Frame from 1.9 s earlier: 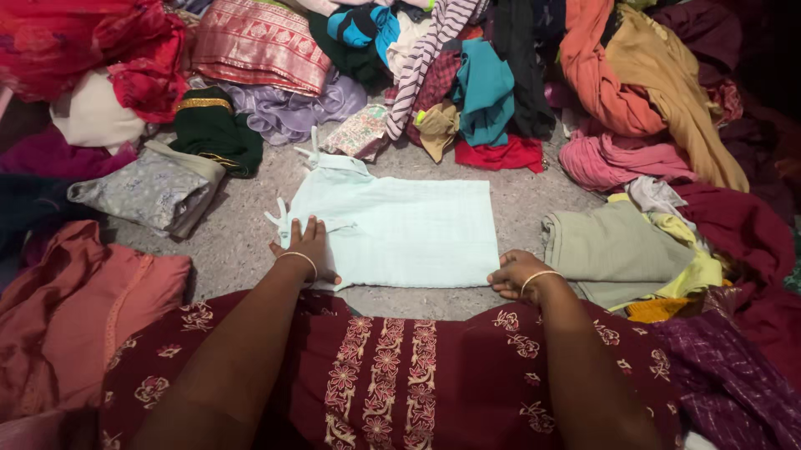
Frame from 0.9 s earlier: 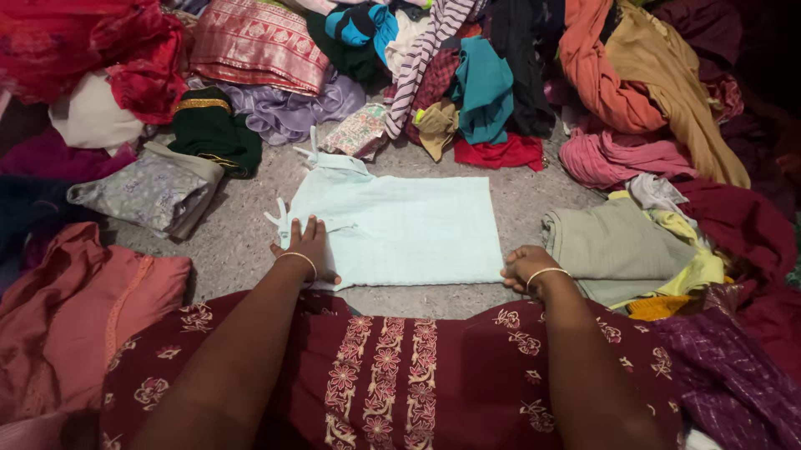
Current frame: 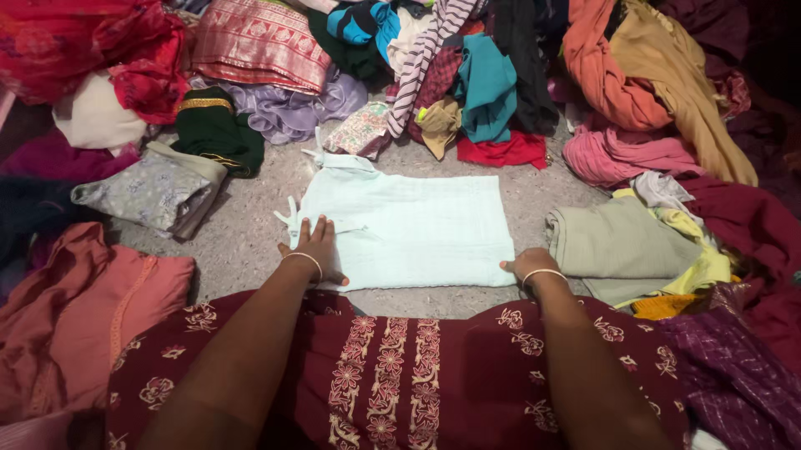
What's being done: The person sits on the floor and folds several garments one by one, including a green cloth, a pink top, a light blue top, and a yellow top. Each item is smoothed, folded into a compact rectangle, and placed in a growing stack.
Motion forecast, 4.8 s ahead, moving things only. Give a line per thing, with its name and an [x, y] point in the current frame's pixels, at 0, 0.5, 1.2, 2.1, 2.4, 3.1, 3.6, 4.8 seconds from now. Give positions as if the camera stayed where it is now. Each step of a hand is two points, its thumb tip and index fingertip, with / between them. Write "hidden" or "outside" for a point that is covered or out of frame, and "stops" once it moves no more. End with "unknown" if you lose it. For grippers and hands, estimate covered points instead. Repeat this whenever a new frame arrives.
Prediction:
light blue top: [403, 231] [398, 228] [400, 232] [394, 226] [399, 239] [401, 250] [405, 252] [411, 254]
left hand: [346, 286]/[328, 221] [376, 273]/[352, 217] [341, 206]/[310, 172] [302, 163]/[295, 149] [301, 197]/[302, 162] [323, 240]/[329, 213] [346, 263]/[328, 220] [360, 265]/[340, 222]
right hand: [502, 265]/[518, 270] [454, 249]/[467, 225] [458, 225]/[490, 203] [498, 183]/[497, 172] [507, 213]/[501, 204] [476, 251]/[477, 236] [454, 252]/[493, 229] [502, 247]/[509, 253]

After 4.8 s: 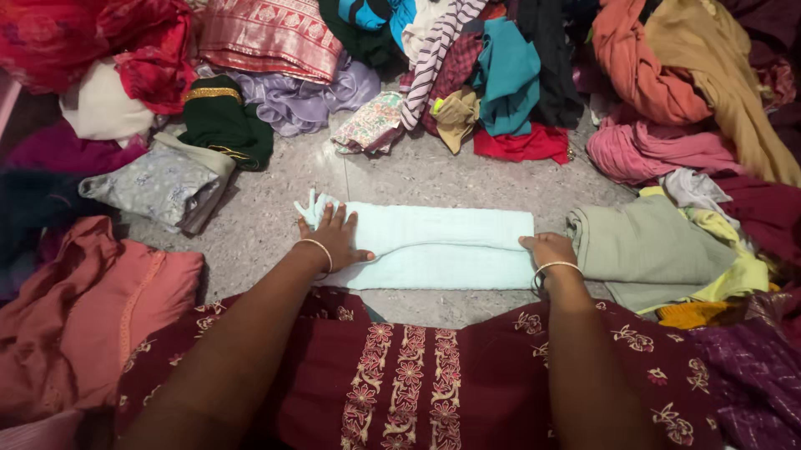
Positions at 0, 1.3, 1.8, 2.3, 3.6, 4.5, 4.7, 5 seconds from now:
light blue top: [425, 246] [442, 245] [443, 245] [445, 245] [426, 251] [380, 236] [387, 240] [394, 242]
left hand: [373, 257]/[352, 212] [387, 260]/[370, 212] [384, 260]/[369, 212] [384, 260]/[368, 213] [363, 256]/[343, 206] [353, 198]/[338, 182] [387, 220]/[360, 199] [399, 236]/[373, 221]
right hand: [520, 239]/[527, 245] [471, 231]/[509, 209] [502, 220]/[541, 213] [518, 217]/[547, 212] [521, 245]/[535, 254] [396, 189]/[403, 176] [415, 208]/[420, 198] [447, 239]/[466, 223]

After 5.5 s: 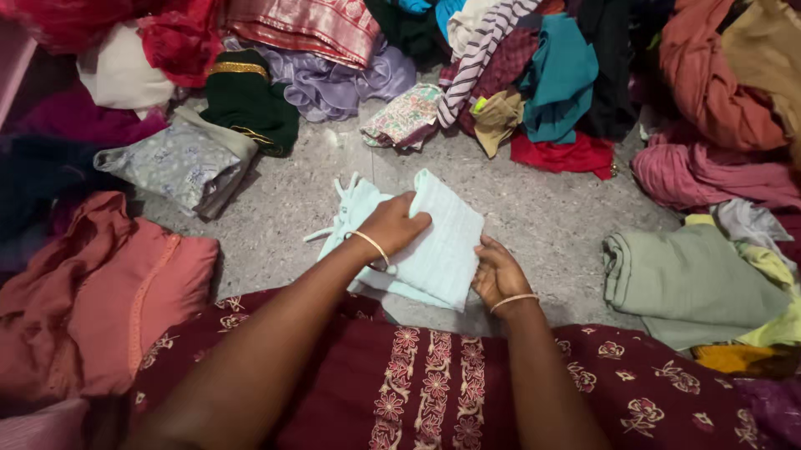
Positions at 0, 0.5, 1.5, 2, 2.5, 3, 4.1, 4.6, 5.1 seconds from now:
light blue top: [425, 246] [417, 251] [414, 256] [409, 258] [407, 262] [409, 263] [438, 261] stops
left hand: [425, 216]/[414, 198] [407, 214]/[396, 201] [370, 234]/[361, 230] [392, 295]/[405, 223] [384, 301]/[387, 210] [381, 287]/[387, 209] [405, 249]/[385, 216] [410, 239]/[377, 205] [402, 245]/[384, 196]
right hand: [475, 247]/[476, 232] [462, 253]/[459, 250] [455, 254]/[487, 235] [386, 298]/[392, 242] [457, 254]/[502, 229] [438, 263]/[439, 257] [406, 332]/[419, 279] [407, 322]/[417, 262] [424, 294]/[463, 243]

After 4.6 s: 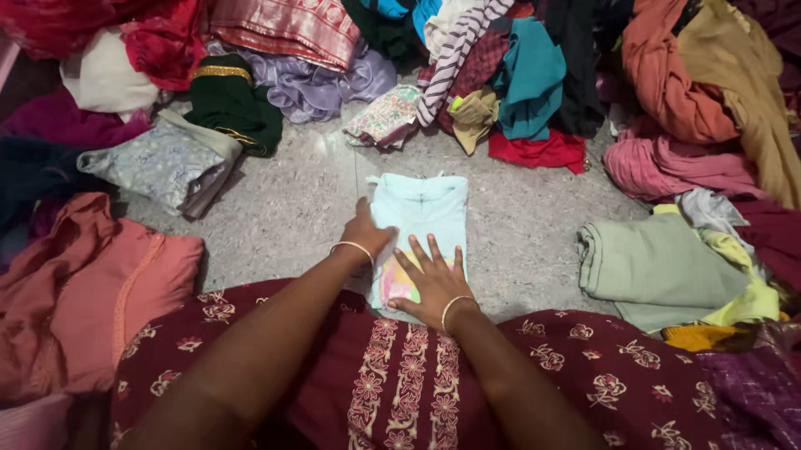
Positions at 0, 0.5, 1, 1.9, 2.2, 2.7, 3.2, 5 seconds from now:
light blue top: [419, 244] [417, 245] [398, 233] [302, 208] [273, 207] [267, 217] stops
folded sage green cloth: [655, 266] [655, 266] [655, 266] [663, 259] [668, 259] [518, 228] [437, 233] [186, 146]
yellow top: [751, 291] [751, 291] [751, 291] [751, 291] [751, 291] [751, 291] [751, 291] [674, 251]
left hand: [393, 232]/[360, 200] [385, 237]/[367, 191] [397, 233]/[382, 188] [336, 241]/[299, 189] [300, 223]/[266, 194] [364, 243]/[345, 207] [422, 239]/[402, 235] [153, 129]/[96, 115]
right hand: [389, 306]/[398, 251] [405, 280]/[441, 232] [407, 275]/[441, 231] [565, 264]/[618, 220] [596, 268]/[617, 237] [489, 271]/[485, 238] [446, 258]/[479, 227] [589, 258]/[641, 266]

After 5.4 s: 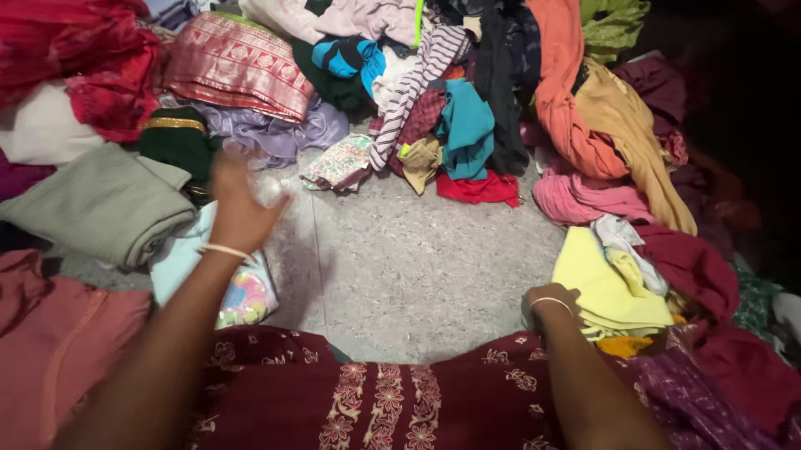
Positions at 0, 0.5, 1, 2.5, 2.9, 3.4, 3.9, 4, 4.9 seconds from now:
yellow top: [607, 288] [441, 278] [389, 274] [392, 295] [400, 296] [412, 294] [401, 284] [407, 289] [428, 268]
left hand: [284, 196]/[258, 151] [384, 303]/[370, 262] [372, 330]/[384, 284] [320, 245]/[329, 254] [360, 272]/[319, 249] [373, 272]/[372, 268] [420, 334]/[426, 310] [383, 301]/[395, 286] [326, 222]/[318, 212]
right hand: [535, 292]/[548, 296] [392, 329]/[395, 314] [438, 294]/[438, 291] [457, 261]/[447, 249] [425, 286]/[420, 274] [454, 280]/[448, 262] [467, 276]/[486, 264] [453, 288]/[492, 258] [515, 267]/[517, 258]

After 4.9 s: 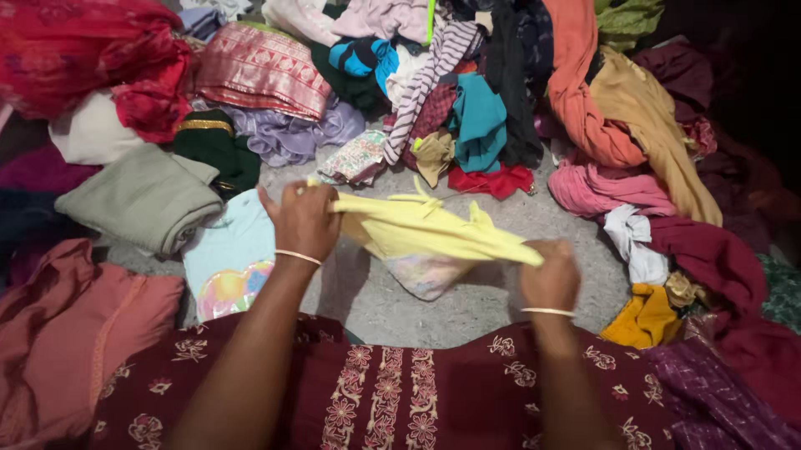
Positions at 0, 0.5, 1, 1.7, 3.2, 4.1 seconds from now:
yellow top: [425, 238] [409, 276] [426, 251] [454, 127] [425, 271] [426, 262]
left hand: [340, 210]/[333, 201] [376, 227]/[372, 213] [308, 182]/[297, 173] [290, 111]/[282, 102] [342, 291]/[329, 271] [339, 281]/[331, 266]
right hand: [523, 256]/[525, 248] [391, 299]/[405, 247] [516, 297]/[515, 281] [596, 134]/[612, 110] [519, 283]/[531, 251] [504, 281]/[510, 244]

